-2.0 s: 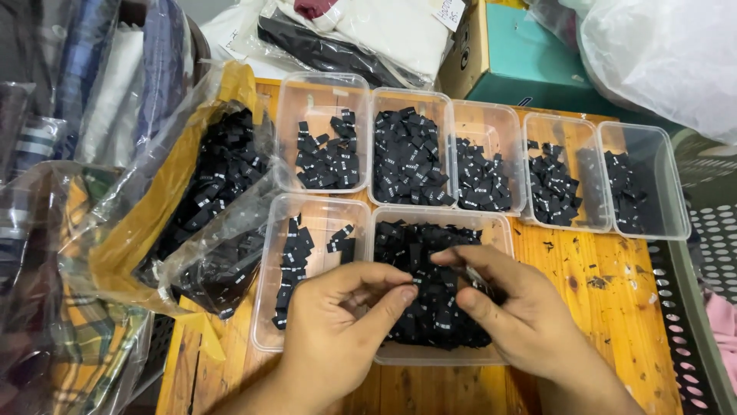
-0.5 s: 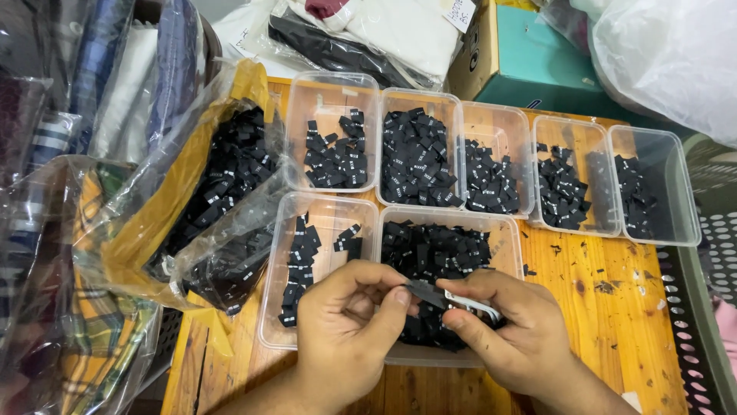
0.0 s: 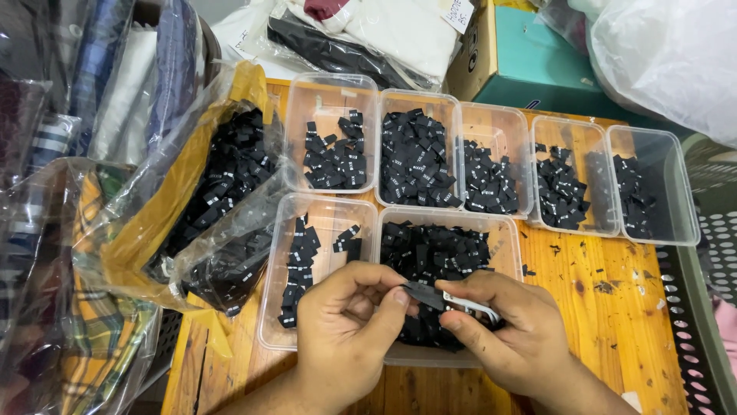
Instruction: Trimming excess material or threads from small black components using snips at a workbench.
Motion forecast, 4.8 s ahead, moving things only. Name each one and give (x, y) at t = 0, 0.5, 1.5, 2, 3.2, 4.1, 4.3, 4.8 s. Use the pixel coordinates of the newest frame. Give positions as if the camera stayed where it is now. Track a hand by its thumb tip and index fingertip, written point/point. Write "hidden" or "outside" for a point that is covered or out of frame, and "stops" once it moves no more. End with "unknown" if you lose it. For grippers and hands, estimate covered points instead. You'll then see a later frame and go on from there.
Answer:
black and silver thread snips: (453, 302) (452, 302) (457, 301) (455, 301) (468, 285) (457, 303) stops
left hand: (403, 291)/(403, 286) (402, 293)/(403, 287) (408, 294)/(409, 288) (413, 296)/(413, 293) (416, 294)/(404, 261) (413, 297)/(412, 297) stops
right hand: (446, 320)/(444, 288) (446, 319)/(445, 287) (452, 319)/(451, 287) (448, 319)/(447, 290) (473, 301)/(465, 280) (453, 320)/(449, 291) stops

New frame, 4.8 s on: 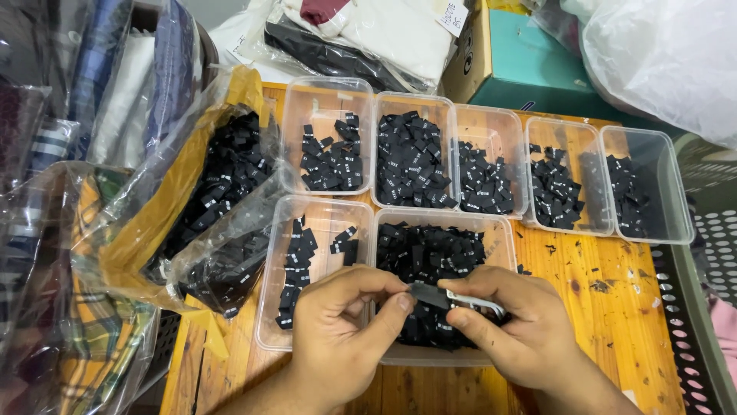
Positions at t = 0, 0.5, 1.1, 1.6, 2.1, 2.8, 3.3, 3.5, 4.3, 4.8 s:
black and silver thread snips: (456, 300) (451, 301) (462, 282) (459, 287) (455, 298) (453, 298) (453, 299) (460, 293) (478, 264) (482, 284)
left hand: (407, 295)/(405, 295) (405, 298)/(404, 292) (402, 293)/(393, 265) (404, 296)/(396, 281) (406, 295)/(409, 285) (405, 293)/(409, 283) (404, 293)/(407, 283) (404, 296)/(404, 277) (399, 303)/(423, 276) (419, 317)/(442, 280)
right hand: (452, 316)/(446, 288) (446, 319)/(442, 290) (466, 298)/(460, 277) (463, 306)/(454, 281) (453, 316)/(449, 285) (449, 315)/(446, 284) (451, 313)/(446, 286) (457, 305)/(450, 283) (498, 283)/(466, 252) (461, 300)/(458, 298)

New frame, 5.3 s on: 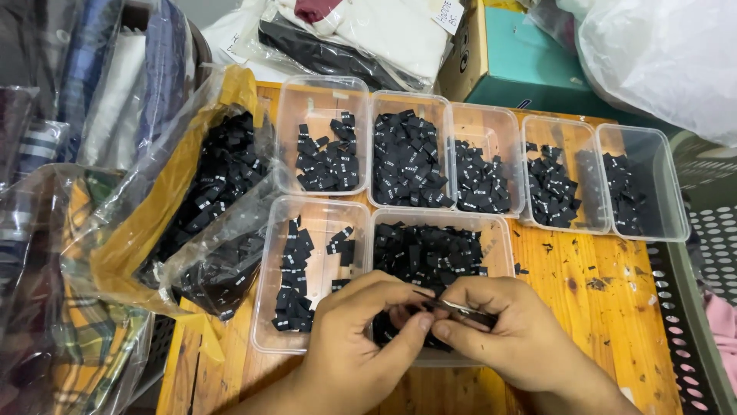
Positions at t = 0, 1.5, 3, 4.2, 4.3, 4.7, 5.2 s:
black and silver thread snips: (456, 310) (451, 299) (477, 293) (430, 313) stops
small black fabric label: (433, 311) (419, 292) (431, 297) (395, 300) stops
left hand: (425, 313)/(430, 301) (409, 303)/(399, 281) (422, 307)/(417, 291) (393, 302)/(393, 302) stops
right hand: (436, 326)/(447, 332) (442, 320)/(434, 305) (451, 303)/(440, 291) (430, 333)/(427, 310) stops

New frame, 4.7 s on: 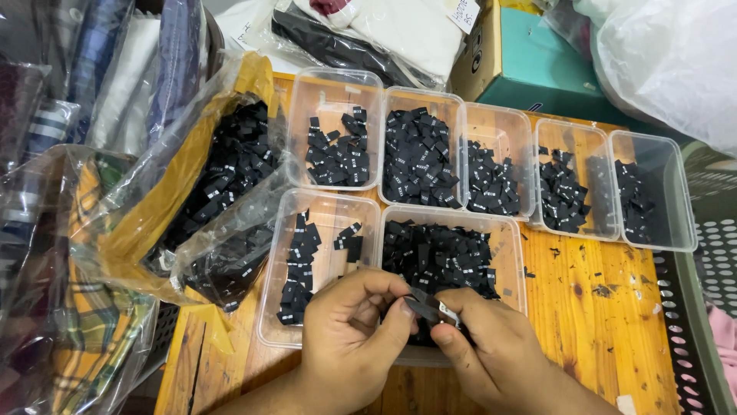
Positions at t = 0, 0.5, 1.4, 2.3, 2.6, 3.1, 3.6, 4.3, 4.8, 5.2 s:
black and silver thread snips: (442, 314) (443, 314) (446, 312) (447, 313) (447, 313) (447, 313) (447, 313) (448, 313) (464, 282) (483, 303)
small black fabric label: (410, 297) (411, 297) (413, 296) (414, 296) (414, 296) (414, 300) (414, 299) (416, 298) (421, 292) (448, 317)
left hand: (409, 302)/(409, 299) (409, 302)/(411, 299) (410, 300)/(415, 300) (407, 298)/(413, 301) (406, 298)/(414, 298) (410, 301)/(415, 301) (409, 300)/(414, 306) (409, 298)/(417, 305) (421, 300)/(423, 300) (444, 317)/(435, 329)
right hand: (443, 332)/(434, 308) (443, 334)/(435, 307) (446, 331)/(440, 307) (446, 330)/(440, 308) (448, 330)/(442, 311) (448, 332)/(439, 310) (448, 331)/(440, 310) (448, 330)/(439, 311) (477, 298)/(455, 307) (454, 318)/(456, 317)

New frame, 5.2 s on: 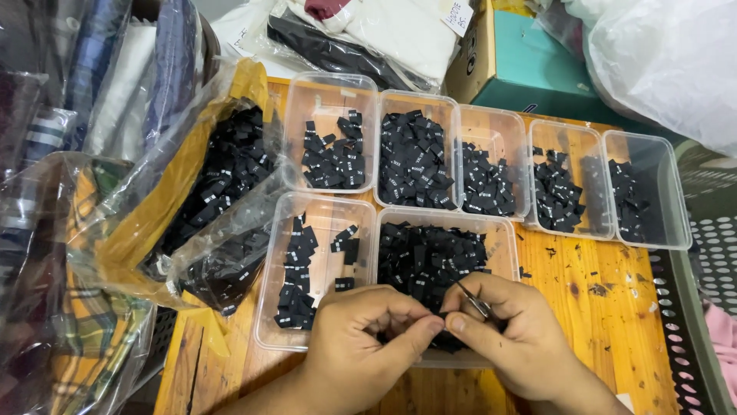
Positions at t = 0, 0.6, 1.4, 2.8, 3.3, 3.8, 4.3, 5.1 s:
black and silver thread snips: (477, 303) (488, 283) (488, 286) (554, 231) (561, 235) (538, 276) (530, 295) (525, 310)
small black fabric label: hidden hidden hidden hidden hidden (502, 284) (496, 303) (460, 311)
left hand: (438, 317)/(429, 329) (419, 306)/(427, 309) (424, 309)/(427, 300) (409, 264)/(418, 263) (437, 256)/(431, 265) (499, 288)/(499, 294) (510, 323)/(506, 294) (468, 322)/(461, 279)
right hand: (449, 318)/(451, 318) (460, 297)/(465, 307) (456, 297)/(458, 304) (537, 226)/(514, 224) (544, 227)/(523, 219) (508, 287)/(493, 275) (497, 307)/(491, 317) (496, 324)/(472, 305)

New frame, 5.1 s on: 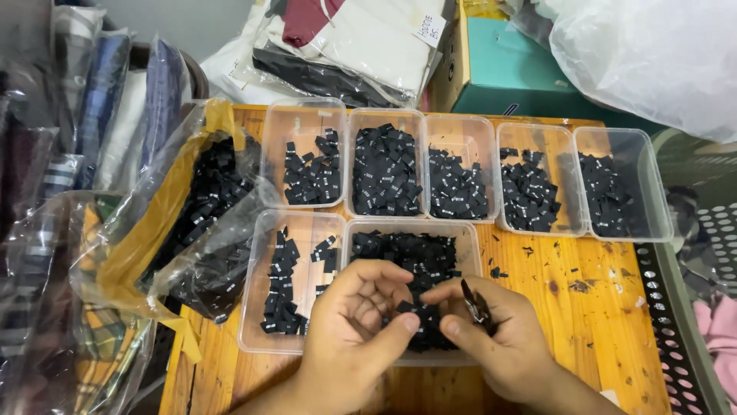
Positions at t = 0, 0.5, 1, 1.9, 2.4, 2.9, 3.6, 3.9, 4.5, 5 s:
black and silver thread snips: (474, 305) (476, 311) (455, 316) (428, 303) (422, 315) stops
small black fabric label: (407, 308) (396, 314) (395, 306) (394, 294) (389, 301) stops
left hand: (415, 318)/(408, 279) (402, 321)/(397, 277) (407, 336)/(416, 266) (393, 301)/(393, 303) stops
right hand: (445, 319)/(429, 303) (440, 319)/(431, 314) (418, 331)/(418, 322) (442, 317)/(422, 324) (424, 330)/(415, 329) stops

